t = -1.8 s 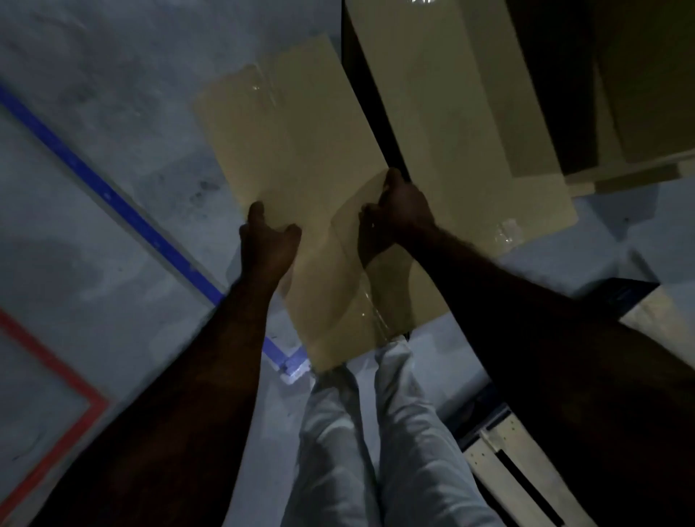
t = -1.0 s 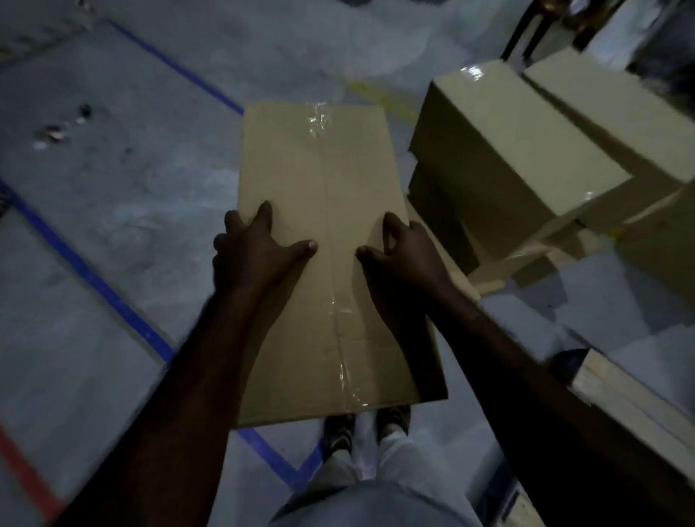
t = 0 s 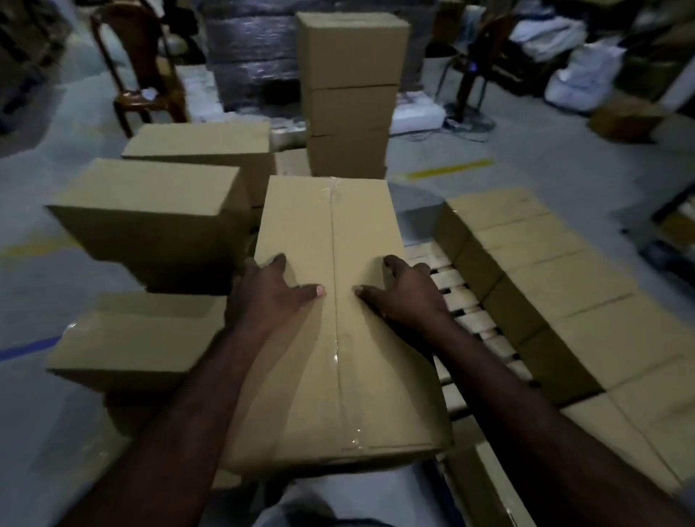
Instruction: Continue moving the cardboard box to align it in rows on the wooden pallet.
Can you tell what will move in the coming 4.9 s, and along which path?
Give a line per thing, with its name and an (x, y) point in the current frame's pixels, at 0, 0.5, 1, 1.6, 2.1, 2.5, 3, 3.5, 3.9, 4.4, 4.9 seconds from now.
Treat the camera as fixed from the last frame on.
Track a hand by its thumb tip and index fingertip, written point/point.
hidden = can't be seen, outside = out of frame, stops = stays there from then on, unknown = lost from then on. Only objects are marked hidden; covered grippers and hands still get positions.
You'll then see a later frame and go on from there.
taped brown cardboard box: (335, 310) (460, 292) (498, 295) (523, 350) (518, 374) (519, 378) (517, 380) (518, 381) (515, 383) (513, 384) (519, 380)
left hand: (323, 285)/(281, 255) (461, 268)/(429, 231) (499, 281)/(493, 245) (517, 342)/(516, 313) (512, 366)/(514, 340) (509, 370)/(512, 345) (501, 372)/(504, 349) (503, 368)/(501, 338) (509, 362)/(504, 337) (542, 387)/(548, 368) (582, 423)/(592, 408)
right hand: (356, 286)/(387, 257) (490, 283)/(528, 274) (524, 303)/(564, 311) (544, 368)/(563, 373) (535, 397)/(552, 398) (534, 404)/(552, 408) (526, 409)/(542, 410) (521, 410)/(539, 423) (563, 439)/(586, 458) (577, 426)/(600, 442) (621, 468)/(647, 504)

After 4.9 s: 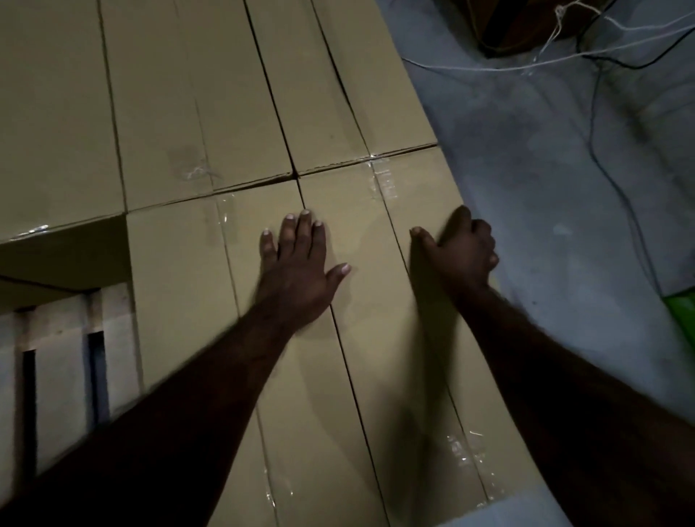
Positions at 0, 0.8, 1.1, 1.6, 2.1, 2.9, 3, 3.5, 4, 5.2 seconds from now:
taped brown cardboard box: (248, 359) (241, 356) (241, 357) (247, 347) (249, 360) (246, 366) (245, 364) (245, 357) (205, 411) (205, 411)
left hand: (345, 261)/(316, 221) (335, 258)/(309, 220) (321, 239)/(294, 204) (298, 205)/(281, 174) (189, 248)/(153, 226) (162, 350)/(159, 338) (170, 398)/(165, 385) (186, 415)/(148, 407) outside unknown
right hand: (416, 228)/(459, 216) (412, 233)/(446, 222) (400, 234)/(438, 210) (312, 238)/(357, 199) (276, 260)/(306, 212) (251, 304)/(287, 255) (260, 334)/(295, 284) (273, 408)/(299, 347) outside/(170, 435) unknown

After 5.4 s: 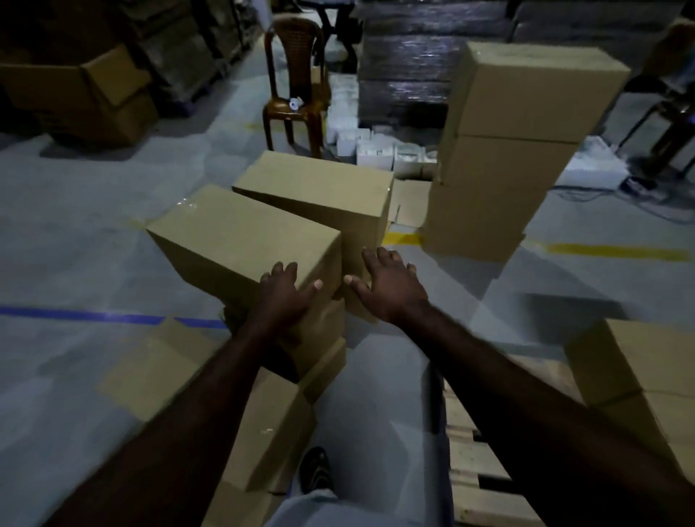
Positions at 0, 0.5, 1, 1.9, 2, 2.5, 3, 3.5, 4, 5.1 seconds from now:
taped brown cardboard box: (248, 239) (248, 239) (253, 237) (232, 200) (233, 200) (270, 223) (426, 287) (566, 360) (645, 469) outside
left hand: (320, 280)/(294, 262) (240, 239)/(219, 241) (225, 234)/(203, 247) (214, 185)/(164, 183) (217, 182)/(164, 176) (258, 196)/(210, 188) (436, 260)/(387, 224) (606, 348)/(570, 274) (686, 477)/(688, 395) (613, 520)/(625, 489)
right hand: (349, 274)/(366, 247) (274, 229)/(287, 214) (261, 214)/(269, 207) (239, 178)/(251, 166) (240, 179)/(254, 169) (285, 194)/(306, 183) (456, 262)/(489, 245) (615, 363)/(681, 377) (691, 497)/outside outside

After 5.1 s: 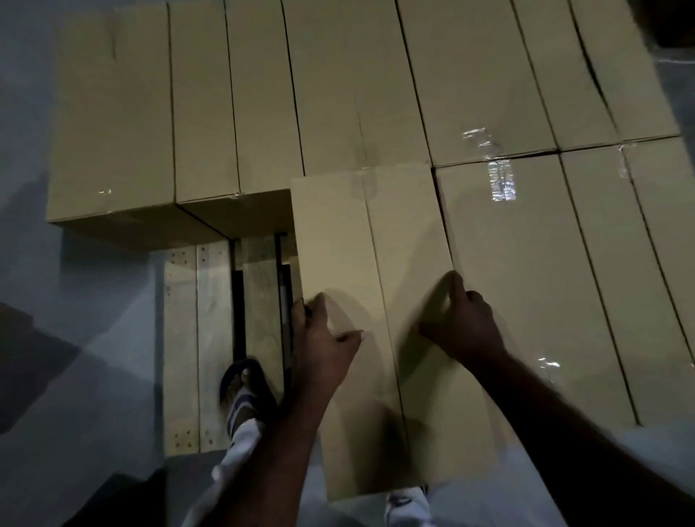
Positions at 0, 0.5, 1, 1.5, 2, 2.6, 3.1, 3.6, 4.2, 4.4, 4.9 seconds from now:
taped brown cardboard box: (388, 326) (393, 321) (388, 320) (390, 320) (390, 320) (391, 314) (393, 318) (396, 323) (390, 312) (390, 312) (375, 294)
left hand: (363, 329)/(318, 292) (365, 322)/(324, 286) (358, 331)/(316, 291) (357, 339)/(315, 307) (359, 349)/(337, 327) (351, 329)/(336, 314) (370, 330)/(313, 286) (373, 334)/(320, 273) (373, 328)/(316, 277) (366, 367)/(310, 327) (421, 381)/(412, 343)
right hand: (415, 324)/(457, 270) (424, 322)/(459, 281) (437, 320)/(451, 291) (440, 315)/(459, 287) (422, 326)/(452, 286) (410, 332)/(448, 283) (414, 306)/(456, 263) (414, 308)/(454, 263) (424, 297)/(453, 260) (429, 316)/(455, 276) (440, 375)/(454, 341)

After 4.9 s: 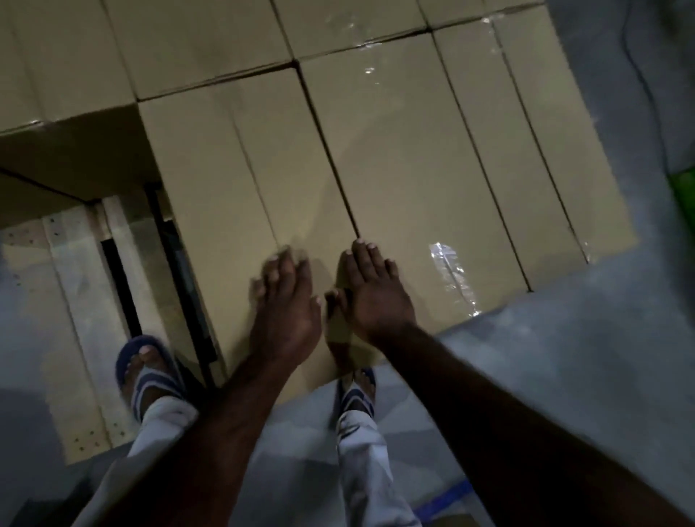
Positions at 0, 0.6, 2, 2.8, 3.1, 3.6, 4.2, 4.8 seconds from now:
taped brown cardboard box: (261, 223) (274, 226) (273, 236) stops
left hand: (317, 298)/(303, 263) (412, 358)/(421, 302) (480, 318)/(487, 276) (342, 465)/(262, 264) unknown
right hand: (337, 288)/(350, 252) (456, 341)/(420, 340) unknown

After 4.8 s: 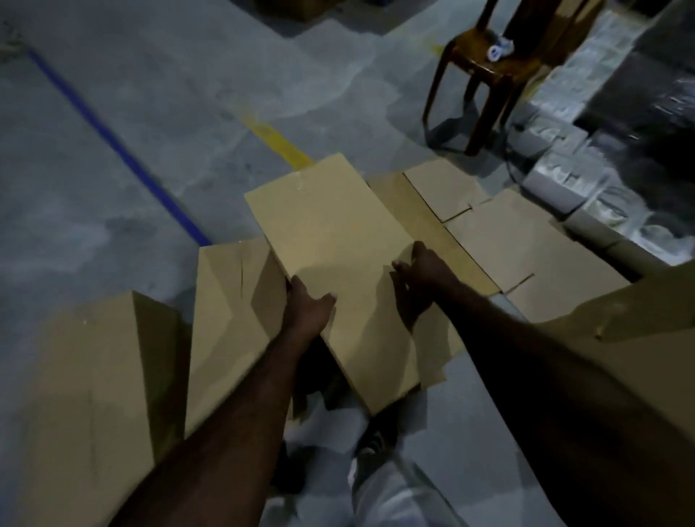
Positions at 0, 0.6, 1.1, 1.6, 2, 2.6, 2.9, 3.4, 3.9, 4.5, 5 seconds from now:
taped brown cardboard box: (350, 277) (383, 261) (402, 318) outside outside outside outside outside outside outside outside
left hand: (334, 290)/(292, 275) (363, 259)/(306, 219) (379, 287)/(343, 223) outside/(492, 467) outside outside outside outside outside outside outside
right hand: (388, 263)/(413, 251) (421, 271)/(464, 260) (447, 324)/(506, 331) outside outside outside outside outside outside outside outside

